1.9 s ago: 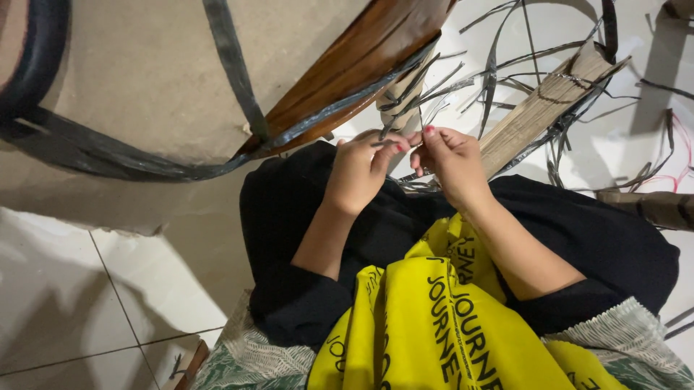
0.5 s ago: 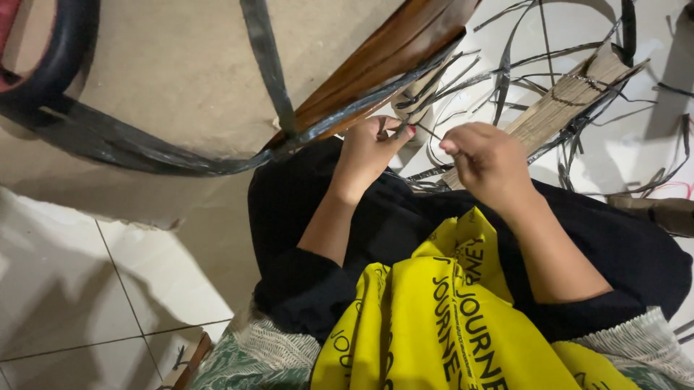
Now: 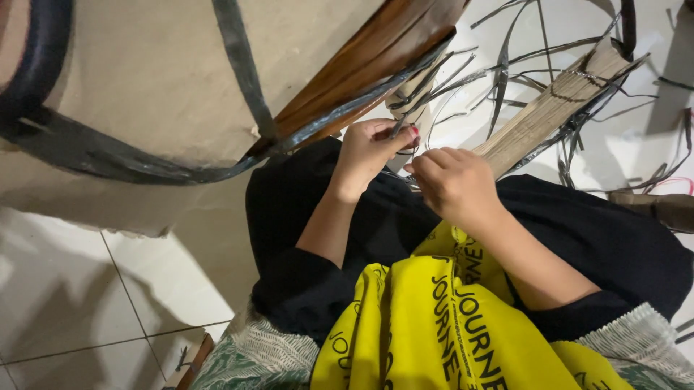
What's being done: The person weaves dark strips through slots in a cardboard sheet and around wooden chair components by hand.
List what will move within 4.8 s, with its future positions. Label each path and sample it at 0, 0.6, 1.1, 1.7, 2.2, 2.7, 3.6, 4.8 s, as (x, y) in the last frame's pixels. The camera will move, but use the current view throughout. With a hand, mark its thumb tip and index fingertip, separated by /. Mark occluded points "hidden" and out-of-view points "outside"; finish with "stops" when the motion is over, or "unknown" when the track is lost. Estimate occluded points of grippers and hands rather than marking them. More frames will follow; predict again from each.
left hand: (422, 130)/(419, 132) (424, 133)/(417, 130) (421, 136)/(415, 131) (419, 138)/(411, 136) (420, 138)/(409, 141) (419, 139)/(411, 147) (420, 141)/(412, 141) (409, 135)/(407, 129)
right hand: (416, 169)/(417, 172) (411, 149)/(414, 148) (428, 134)/(430, 136) (410, 128)/(414, 130) (412, 132)/(416, 128) (419, 132)/(420, 132) (409, 140)/(413, 130) (412, 136)/(417, 129)

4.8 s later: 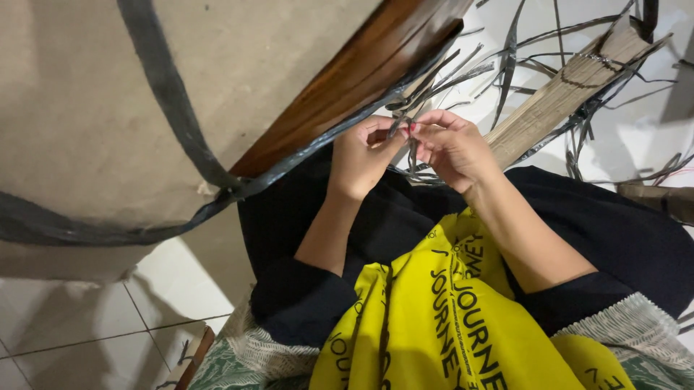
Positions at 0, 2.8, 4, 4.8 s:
thin dark plastic strip: hidden hidden (610, 89) (546, 195)
left hand: (407, 129)/(404, 122) (685, 365)/(687, 382) (548, 194)/(551, 184) (525, 134)/(539, 126)
right hand: (411, 130)/(416, 121) (580, 194)/(577, 182) (612, 96)/(613, 98) (575, 227)/(584, 238)

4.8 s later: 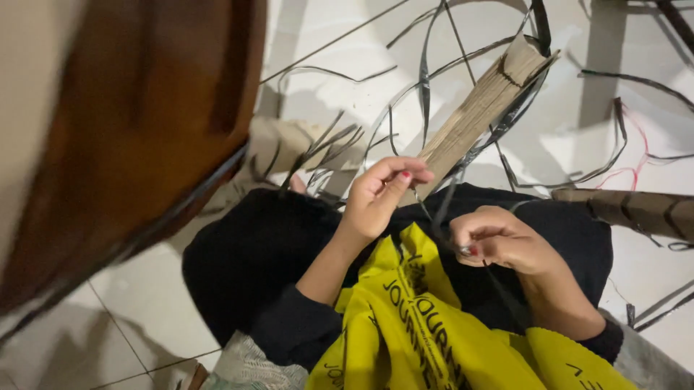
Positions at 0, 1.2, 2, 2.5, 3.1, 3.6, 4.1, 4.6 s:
thin dark plastic strip: (436, 225) (334, 384) (355, 191) (335, 187) (336, 185) (380, 157) (356, 143) (346, 140)
left hand: (410, 174)/(424, 164) outside (333, 213)/(329, 177) (321, 189)/(330, 168) (330, 183)/(331, 176) (317, 183)/(318, 172) (307, 158)/(284, 132) (314, 161)/(313, 141)
right hand: (464, 252)/(473, 261) outside/(407, 385) (389, 190)/(386, 167) (339, 199)/(338, 180) (343, 197)/(344, 188) (436, 117)/(433, 114) (376, 105)/(373, 115) (375, 121)/(374, 129)

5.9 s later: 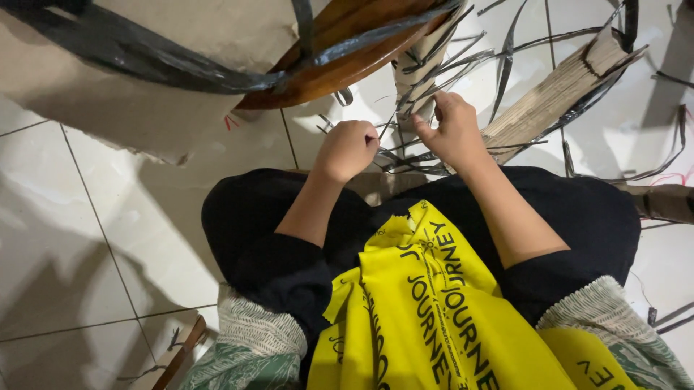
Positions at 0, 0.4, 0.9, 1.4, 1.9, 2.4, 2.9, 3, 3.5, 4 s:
thin dark plastic strip: (399, 117) (400, 124) (421, 131) (421, 122) (404, 119) (406, 118) (403, 129) (400, 129) (397, 128) (408, 118)
left hand: (374, 139)/(377, 142) (392, 147)/(391, 147) (417, 126)/(430, 118) (415, 130)/(426, 127) (407, 118)/(410, 117) (394, 108)/(391, 93) (395, 123)/(400, 125) (386, 122)/(396, 124) (370, 96)/(382, 103) (385, 94)/(388, 117)
right hand: (416, 120)/(434, 118) (412, 123)/(432, 114) (428, 137)/(427, 125) (431, 128)/(424, 125) (420, 122)/(416, 126) (410, 130)/(410, 130) (407, 136)/(407, 131) (414, 136)/(415, 131) (405, 145)/(406, 145) (441, 113)/(435, 116)

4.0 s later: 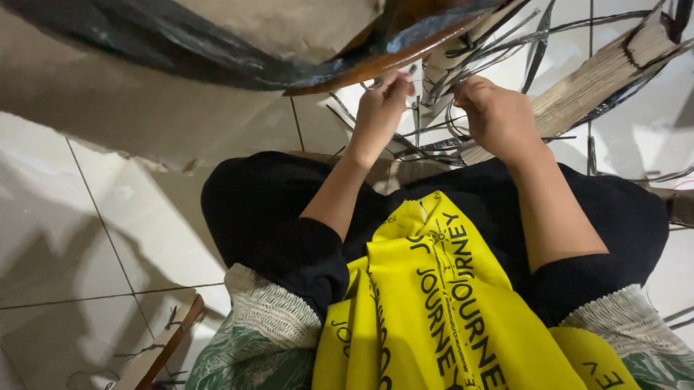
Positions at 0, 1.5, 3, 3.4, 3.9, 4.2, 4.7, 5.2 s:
left hand: (410, 75)/(409, 101) (441, 104)/(439, 104) (438, 101)/(431, 98) (434, 106)/(433, 100) (435, 111)/(427, 104) (431, 105)/(434, 96) (426, 94)/(429, 92) (416, 85)/(419, 90)
right hand: (466, 99)/(460, 102) (425, 133)/(423, 133) (436, 103)/(444, 97) (433, 106)/(446, 98) (434, 112)/(446, 100) (439, 106)/(440, 103) (442, 119)/(437, 117) (469, 121)/(460, 127)

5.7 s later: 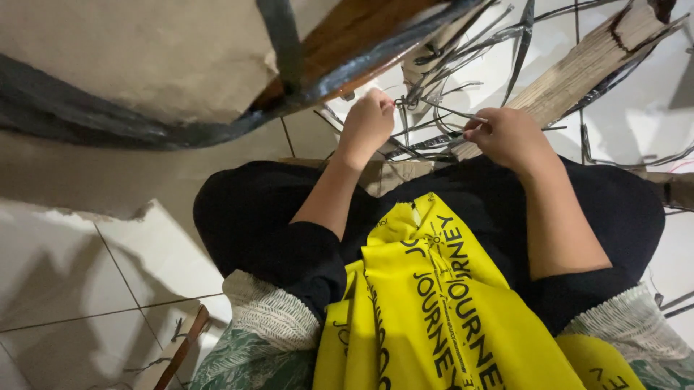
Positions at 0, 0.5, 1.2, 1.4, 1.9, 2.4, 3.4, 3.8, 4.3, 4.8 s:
thin dark plastic strip: hidden (415, 133) (421, 121) (438, 111) (458, 93) (414, 76) (395, 109) (406, 127) (422, 117) (426, 122)
left hand: (396, 104)/(395, 108) (411, 139)/(402, 142) (398, 122)/(388, 123) (401, 129)/(398, 127) (383, 114)/(383, 108) (383, 89)/(365, 60) (377, 123)/(384, 129) (393, 135)/(397, 141) (420, 130)/(423, 129) (426, 134)/(428, 126)
right hand: (467, 135)/(467, 130) (455, 143)/(455, 138) (451, 131)/(450, 128) (481, 104)/(481, 102) (545, 48)/(536, 47) (456, 71)/(442, 80) (415, 109)/(431, 94) (405, 106)/(434, 97) (433, 129)/(440, 122) (425, 148)/(427, 147)

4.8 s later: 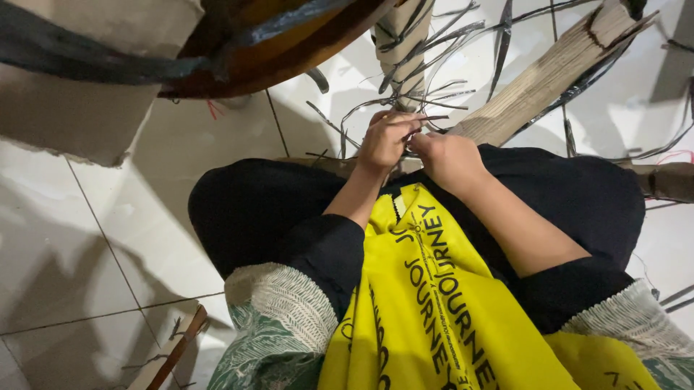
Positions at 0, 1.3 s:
right hand: (417, 148)/(419, 147) (415, 114)/(409, 109)

